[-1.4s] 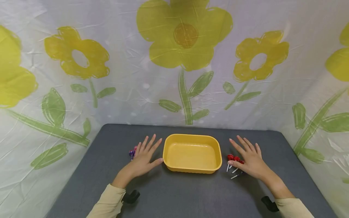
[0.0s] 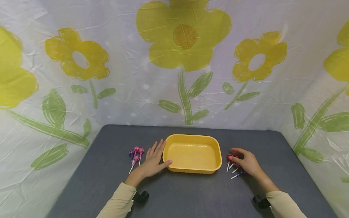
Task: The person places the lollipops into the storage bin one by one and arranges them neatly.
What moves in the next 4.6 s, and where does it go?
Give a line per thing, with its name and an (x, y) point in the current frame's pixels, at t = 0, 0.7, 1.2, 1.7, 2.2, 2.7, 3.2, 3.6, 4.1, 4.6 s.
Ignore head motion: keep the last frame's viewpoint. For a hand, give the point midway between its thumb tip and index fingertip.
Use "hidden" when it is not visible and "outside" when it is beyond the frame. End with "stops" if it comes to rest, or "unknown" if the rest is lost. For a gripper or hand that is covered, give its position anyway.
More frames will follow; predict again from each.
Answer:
red lollipop with white stick: (229, 160) (229, 160) (229, 158) (228, 152) (224, 148) (220, 146) (213, 144) (208, 143) (202, 144) (197, 142)
right hand: (227, 153) (226, 155) (226, 153) (225, 148) (220, 144) (216, 141) (209, 140) (204, 139) (199, 139) (194, 138)

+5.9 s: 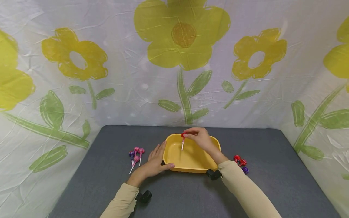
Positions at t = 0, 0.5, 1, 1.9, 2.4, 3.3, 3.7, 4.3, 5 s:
red lollipop with white stick: (183, 139) (180, 137) (178, 135) (176, 140) (175, 145) (175, 150) (175, 152) (177, 154) (177, 155)
right hand: (181, 134) (177, 133) (176, 130) (172, 135) (171, 140) (171, 146) (172, 147) (173, 150) (173, 150)

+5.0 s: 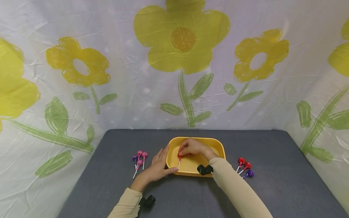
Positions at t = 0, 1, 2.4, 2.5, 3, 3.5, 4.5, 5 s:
right hand: (176, 154) (177, 154) (173, 152) (173, 152) (173, 151) (173, 150) (178, 146) (187, 144)

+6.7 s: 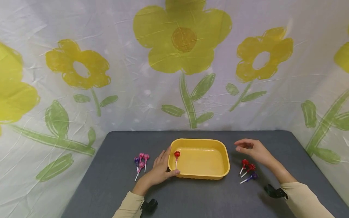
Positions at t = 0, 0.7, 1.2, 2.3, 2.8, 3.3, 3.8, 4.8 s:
red lollipop with white stick: (244, 165) (244, 165) (244, 165) (244, 164) (243, 160) (236, 150) (224, 147) (209, 144)
right hand: (232, 146) (239, 153) (240, 159) (240, 161) (239, 157) (232, 145) (219, 141) (204, 140)

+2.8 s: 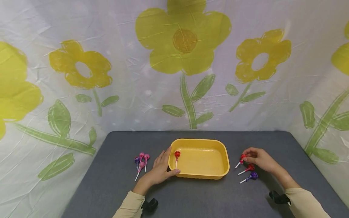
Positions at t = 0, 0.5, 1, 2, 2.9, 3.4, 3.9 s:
red lollipop with white stick: (242, 159) (236, 149) (223, 146) (209, 144) (199, 144) (196, 147) (192, 150)
right hand: (238, 157) (232, 145) (218, 141) (204, 140) (193, 140) (191, 141) (187, 145)

